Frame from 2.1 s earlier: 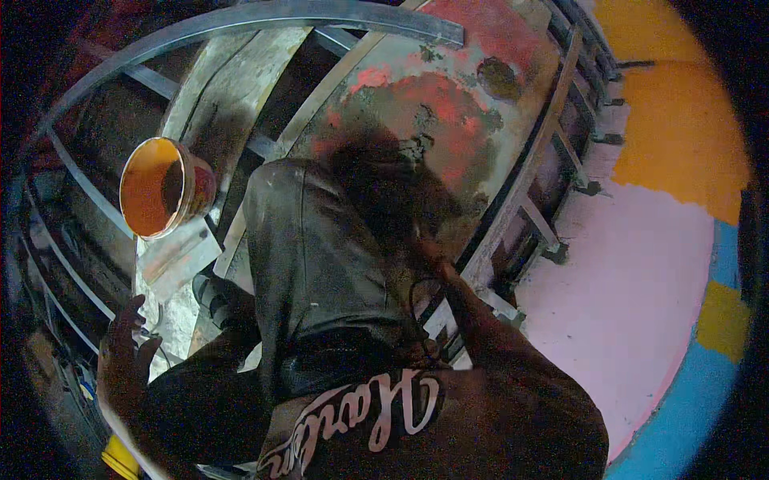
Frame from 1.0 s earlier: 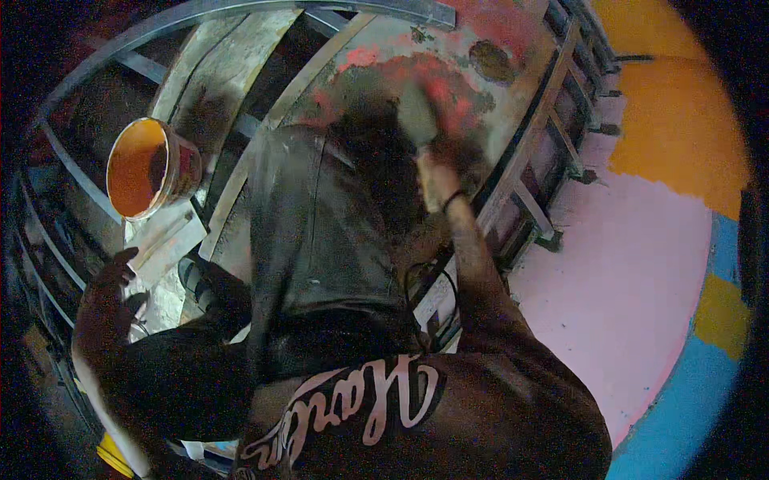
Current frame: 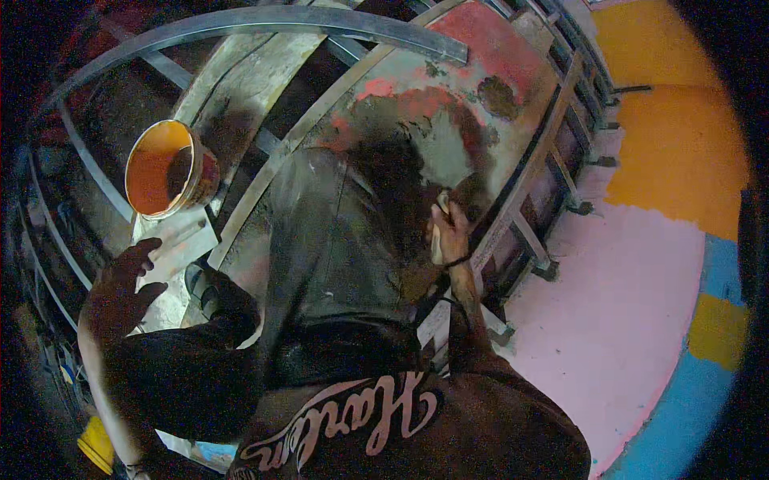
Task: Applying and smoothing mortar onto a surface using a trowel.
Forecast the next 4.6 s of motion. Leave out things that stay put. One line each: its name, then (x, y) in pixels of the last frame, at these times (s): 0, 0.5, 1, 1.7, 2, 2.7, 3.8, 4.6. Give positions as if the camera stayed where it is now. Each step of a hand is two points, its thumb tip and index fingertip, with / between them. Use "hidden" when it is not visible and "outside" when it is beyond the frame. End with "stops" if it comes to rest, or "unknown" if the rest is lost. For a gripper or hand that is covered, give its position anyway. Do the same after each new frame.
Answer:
pointed steel trowel with wooden handle: (445, 175) (500, 140) (406, 275) (462, 163) (486, 150) (414, 232) (441, 143) (424, 154)
left hand: (157, 289)/(152, 242) (156, 284)/(154, 239) (153, 300)/(149, 252) (154, 293)/(149, 248) (155, 292)/(152, 244) (150, 298)/(145, 251) (155, 292)/(155, 243) (161, 321)/(153, 270)
right hand: (434, 207)/(432, 206) (489, 175)/(476, 170) (409, 286)/(399, 287) (433, 203)/(442, 197) (470, 181)/(463, 178) (407, 246)/(404, 256) (446, 165)/(426, 170) (421, 172)/(417, 174)

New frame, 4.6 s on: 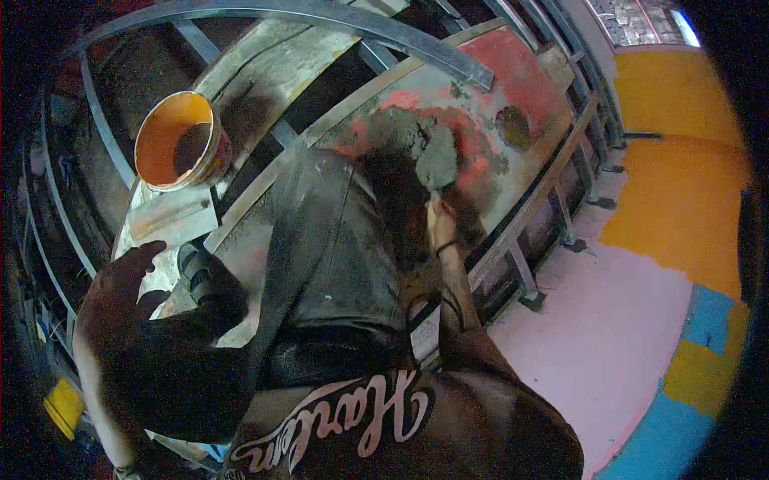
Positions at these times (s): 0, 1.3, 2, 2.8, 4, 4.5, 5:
pointed steel trowel with wooden handle: (436, 172) (411, 289) (509, 184) (435, 214) (459, 177) (417, 275) (497, 188)
left hand: (153, 297)/(154, 243) (143, 280)/(142, 229) (143, 275)/(145, 222) (141, 275)/(140, 220) (144, 258)/(150, 208) (132, 281)/(135, 226) (135, 282)/(140, 227)
right hand: (430, 189)/(426, 190) (418, 305)/(408, 310) (483, 215)/(479, 213) (436, 228)/(442, 224) (463, 197)/(443, 201) (422, 291)/(417, 297) (481, 221)/(475, 218)

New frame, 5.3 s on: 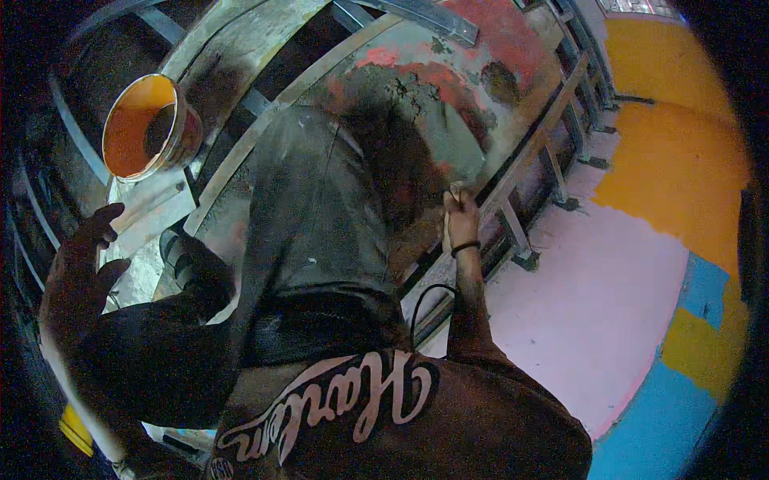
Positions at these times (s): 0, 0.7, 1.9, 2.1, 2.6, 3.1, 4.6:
pointed steel trowel with wooden handle: (460, 162) (402, 243) (481, 168) (440, 115) (468, 162) (413, 115) (415, 139)
left hand: (113, 271)/(113, 210) (121, 295)/(114, 237) (126, 279)/(122, 221) (124, 266)/(126, 210) (121, 269)/(117, 219) (122, 278)/(116, 230) (121, 265)/(118, 216)
right hand: (445, 191)/(447, 190) (410, 257)/(401, 268) (462, 195)/(458, 192) (440, 141)/(425, 142) (461, 185)/(461, 189) (431, 139)/(433, 132) (426, 170)/(435, 169)

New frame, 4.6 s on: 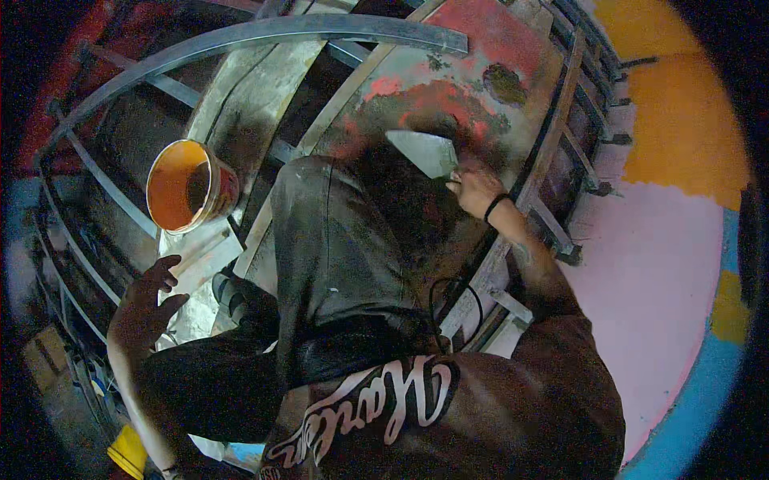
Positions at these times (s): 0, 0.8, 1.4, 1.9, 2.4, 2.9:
pointed steel trowel with wooden handle: (433, 158) (423, 219) (414, 179) (457, 177) (445, 207) (494, 139)
left hand: (179, 304)/(172, 263) (180, 307)/(174, 268) (181, 287)/(176, 251) (176, 282)/(172, 247) (178, 278)/(174, 240) (187, 304)/(179, 262)
right hand: (449, 186)/(458, 183) (427, 232)/(429, 234) (420, 197)/(424, 197) (454, 215)/(457, 207) (450, 220)/(461, 209) (474, 173)/(480, 155)

